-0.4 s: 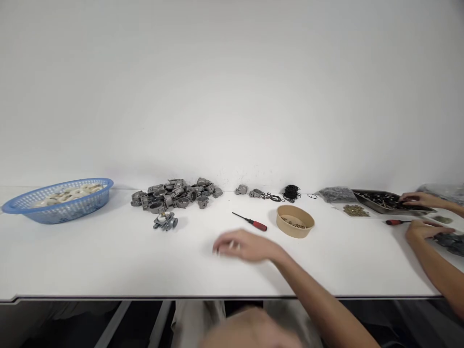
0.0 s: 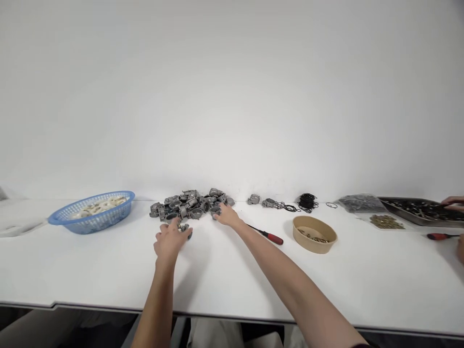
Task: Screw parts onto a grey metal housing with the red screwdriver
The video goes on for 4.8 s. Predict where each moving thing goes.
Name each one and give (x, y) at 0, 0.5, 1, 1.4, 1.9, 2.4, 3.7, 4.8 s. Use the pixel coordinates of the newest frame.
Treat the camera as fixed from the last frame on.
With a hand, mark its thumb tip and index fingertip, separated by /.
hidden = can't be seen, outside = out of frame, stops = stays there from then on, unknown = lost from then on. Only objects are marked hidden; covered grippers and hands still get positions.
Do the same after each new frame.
grey metal housing: (180, 226) (217, 230) (249, 230) (248, 232) (248, 233) (250, 234) stops
grey metal cover: (216, 210) (227, 207) (256, 214) (246, 224) (250, 224) stops
small screw: hidden hidden hidden hidden hidden hidden (257, 214) (263, 225)
small screw: hidden hidden hidden hidden hidden hidden (253, 216) (247, 225)
left hand: (190, 225)/(180, 219) (222, 238)/(223, 223) (255, 240)/(253, 223) (256, 240)/(252, 219) (251, 236)/(247, 212) (245, 232)/(246, 208) (252, 217)/(255, 215) (247, 225)/(250, 225)
right hand: (214, 215)/(220, 206) (226, 214)/(228, 202) (261, 221)/(254, 218) (248, 228)/(240, 222) (306, 230)/(304, 227) (305, 231)/(305, 233) (258, 212)/(260, 212) (262, 225)/(262, 225)

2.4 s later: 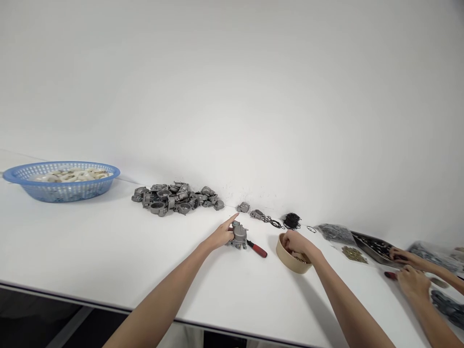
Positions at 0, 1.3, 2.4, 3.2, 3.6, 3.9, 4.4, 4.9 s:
grey metal cover: (239, 231) (245, 231) (245, 231) (245, 232) (246, 236) (246, 240) stops
red-handled screwdriver: (252, 246) (252, 246) (252, 246) (263, 230) (281, 228) (276, 230) stops
small screw: hidden (251, 221) (252, 234) (252, 240) (252, 243) (252, 245) stops
small screw: hidden (246, 223) (237, 231) hidden hidden hidden hidden hidden
left hand: (233, 238)/(237, 213) (246, 224)/(248, 223) (237, 231)/(240, 232) (247, 243)/(246, 227) (249, 249)/(248, 232) (248, 251)/(250, 236) stops
right hand: (290, 249)/(290, 250) (253, 220)/(253, 220) (252, 234)/(251, 234) (266, 229)/(266, 228) (292, 220)/(292, 220) (284, 221)/(284, 222) (276, 224)/(278, 224) (279, 224)/(280, 224)

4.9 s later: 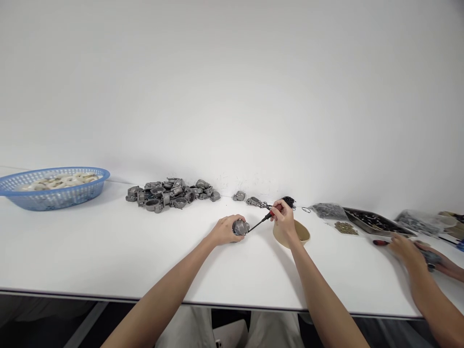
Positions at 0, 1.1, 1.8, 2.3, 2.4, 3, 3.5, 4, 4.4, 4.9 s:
right hand: (272, 208)/(273, 208) (271, 208)/(272, 208) (270, 212)/(268, 209) (268, 212)/(268, 210) (268, 212)/(269, 213) (269, 217)/(269, 216) (269, 218)/(270, 220) (272, 211)/(272, 212) stops

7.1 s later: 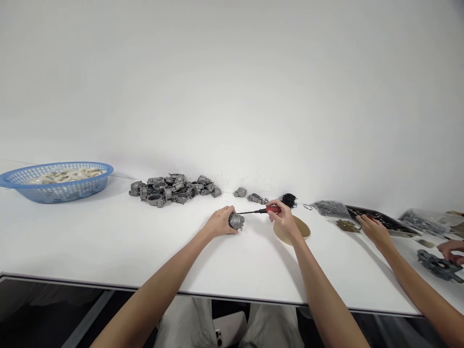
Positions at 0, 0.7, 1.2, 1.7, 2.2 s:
left hand: (237, 233)/(235, 217) (235, 229)/(233, 215) (234, 229)/(232, 215) (234, 228)/(232, 215) (230, 222)/(232, 214)

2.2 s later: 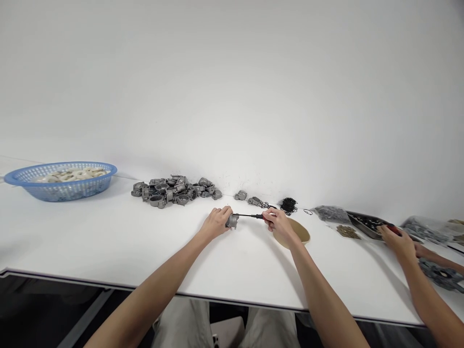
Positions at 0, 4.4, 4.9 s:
grey metal housing: (231, 221) (337, 242) (337, 242)
grey metal cover: (233, 220) (333, 235) (333, 235)
red-handled screwdriver: (260, 217) (250, 223) (250, 223)

